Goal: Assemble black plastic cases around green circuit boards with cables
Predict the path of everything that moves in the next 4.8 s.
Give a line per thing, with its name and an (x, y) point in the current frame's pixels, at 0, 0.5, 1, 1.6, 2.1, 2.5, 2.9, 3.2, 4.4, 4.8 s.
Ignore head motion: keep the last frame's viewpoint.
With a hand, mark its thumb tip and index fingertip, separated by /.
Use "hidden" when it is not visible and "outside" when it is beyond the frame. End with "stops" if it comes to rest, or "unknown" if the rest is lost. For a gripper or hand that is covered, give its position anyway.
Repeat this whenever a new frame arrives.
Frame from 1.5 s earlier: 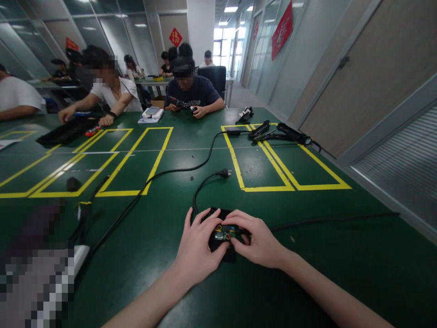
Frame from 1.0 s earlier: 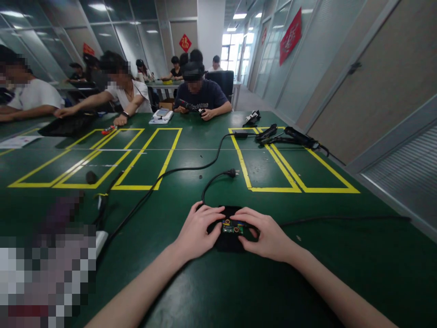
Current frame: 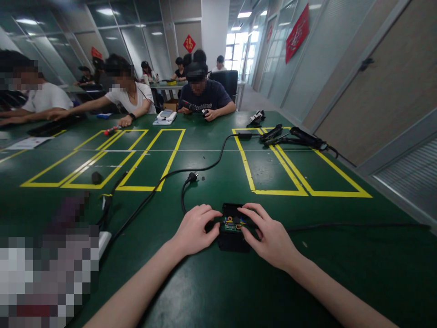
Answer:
green circuit board with black power cable: (234, 225) (233, 220) (236, 225) (233, 242) (232, 243) (235, 234) (236, 233) (235, 232) (236, 235) (236, 236)
black plastic case top half: (232, 209) (232, 209) (232, 209) (232, 209) (232, 209) (232, 209) (232, 209) (232, 209) (239, 219) (240, 222)
left hand: (217, 223)/(223, 219) (216, 218)/(203, 226) (217, 219)/(198, 233) (213, 226)/(197, 237) (212, 230)/(195, 236) (217, 226)/(204, 235) (222, 231)/(222, 232) (222, 230)/(222, 236) (233, 244)/(230, 226) (232, 242)/(232, 227)
right hand: (246, 227)/(238, 212) (255, 224)/(263, 232) (258, 229)/(265, 242) (253, 244)/(264, 256) (253, 241)/(262, 249) (259, 235)/(248, 229) (259, 236)/(247, 233) (259, 236)/(247, 234) (256, 236)/(245, 227) (259, 239)/(242, 226)

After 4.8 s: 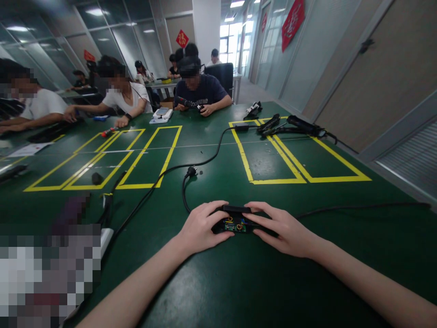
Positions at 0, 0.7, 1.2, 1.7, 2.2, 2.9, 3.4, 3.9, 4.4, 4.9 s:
black plastic case bottom half: (236, 230) (236, 230) (238, 230) (240, 230) (239, 230) (237, 230) (238, 232) (240, 240) (239, 243) (245, 237)
black plastic case top half: (236, 210) (236, 221) (237, 221) (238, 220) (237, 221) (235, 221) (236, 221) (237, 228) (236, 230) (240, 225)
left hand: (232, 232)/(230, 218) (232, 232)/(224, 226) (235, 233)/(233, 223) (227, 224)/(231, 228) (222, 226)/(226, 230) (223, 232)/(224, 232) (224, 226)/(232, 218) (241, 240)/(237, 218) (245, 241)/(229, 229) (244, 238)/(232, 223)
right hand: (258, 228)/(241, 216) (257, 228)/(249, 223) (253, 230)/(246, 224) (251, 231)/(245, 223) (254, 234)/(248, 231) (249, 233)/(242, 228) (245, 228)/(237, 218) (245, 233)/(239, 222) (251, 236)/(236, 223) (249, 233)/(244, 221)

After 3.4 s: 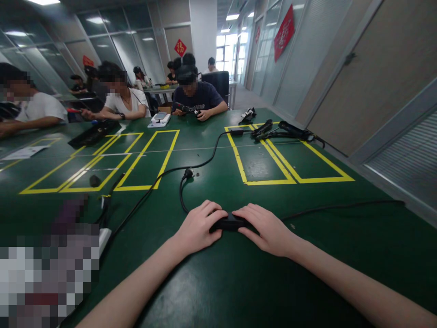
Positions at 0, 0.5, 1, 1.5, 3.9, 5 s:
green circuit board with black power cable: (231, 224) (231, 229) (231, 231) (234, 226) (319, 181) (318, 178)
black plastic case bottom half: (231, 228) (231, 233) (231, 235) (234, 230) (319, 184) (315, 181)
black plastic case top half: (231, 220) (232, 227) (231, 229) (234, 223) (325, 172) (326, 175)
left hand: (219, 226)/(227, 217) (235, 238)/(232, 217) (239, 239)/(224, 228) (238, 236)/(228, 223) (228, 227)/(237, 221) (230, 230)/(238, 228)
right hand: (239, 227)/(232, 218) (240, 231)/(234, 222) (245, 235)/(231, 222) (243, 231)/(238, 220) (329, 177)/(332, 172) (309, 179)/(317, 175)

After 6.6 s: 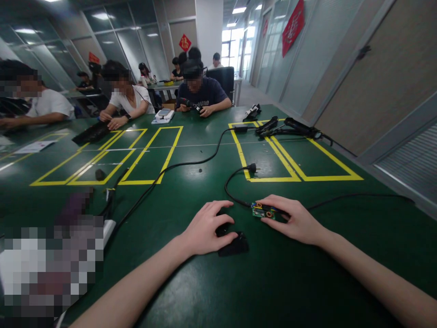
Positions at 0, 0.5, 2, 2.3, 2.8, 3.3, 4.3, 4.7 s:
green circuit board with black power cable: (264, 211) (264, 213) (230, 221) (231, 216) (226, 209) (225, 210) (226, 205) (225, 213)
black plastic case bottom half: (234, 246) (232, 241) (228, 233) stops
black plastic case top half: (223, 229) (221, 221) (227, 189) stops
left hand: (235, 236)/(233, 227) (234, 233)/(221, 221) (232, 228)/(213, 219) (224, 210)/(216, 216) (216, 200)/(217, 204) (212, 197)/(212, 205) (208, 195)/(204, 207) (206, 194)/(199, 211)
right hand: (263, 217)/(255, 207) (264, 218)/(255, 207) (230, 228)/(222, 217) (233, 220)/(225, 208) (235, 210)/(228, 202) (236, 220)/(224, 199) (242, 204)/(240, 204) (245, 204)/(256, 213)

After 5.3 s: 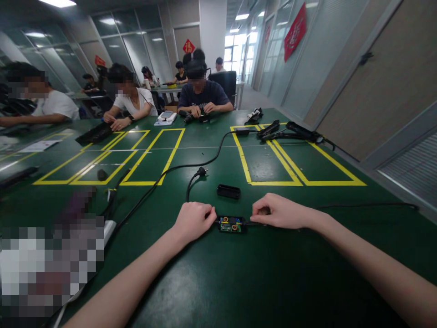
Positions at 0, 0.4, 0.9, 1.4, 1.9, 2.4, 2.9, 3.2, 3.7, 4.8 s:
black plastic case top half: (229, 191) (229, 191) (229, 191) (229, 191) (235, 196) (232, 207) (235, 210) (236, 219) stops
left hand: (213, 208)/(207, 223) (219, 212)/(211, 228) (223, 213)/(216, 224) (219, 206)/(222, 200) (232, 234)/(227, 198) (230, 232)/(231, 197) (228, 230)/(232, 201) (226, 229)/(232, 207) (228, 228)/(229, 208) (232, 228)/(237, 209)
right hand: (246, 221)/(259, 227) (247, 229)/(252, 232) (248, 231)/(256, 234) (246, 221)/(251, 216) (243, 206)/(242, 207) (246, 210)/(238, 205) (247, 213)/(243, 211) (244, 230)/(250, 222) (235, 226)/(247, 217) (241, 223)/(241, 219)

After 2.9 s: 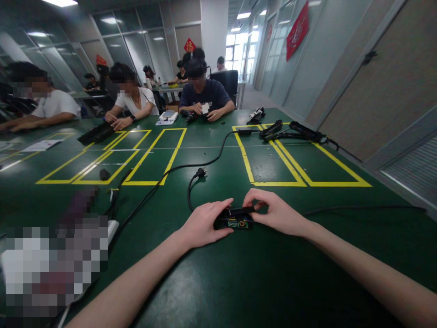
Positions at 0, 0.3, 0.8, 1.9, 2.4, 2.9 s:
black plastic case top half: (240, 211) (240, 220) (237, 215) (239, 218) (237, 217) (232, 216)
left hand: (231, 231)/(235, 201) (229, 229)/(234, 207) (231, 229)/(232, 208) (235, 228)/(240, 210) (231, 224)/(237, 212) (235, 219)/(223, 225)
right hand: (250, 214)/(246, 212) (247, 231)/(253, 223) (238, 227)/(250, 218) (244, 224)/(244, 220) (239, 223)/(234, 217) (247, 219)/(234, 217)

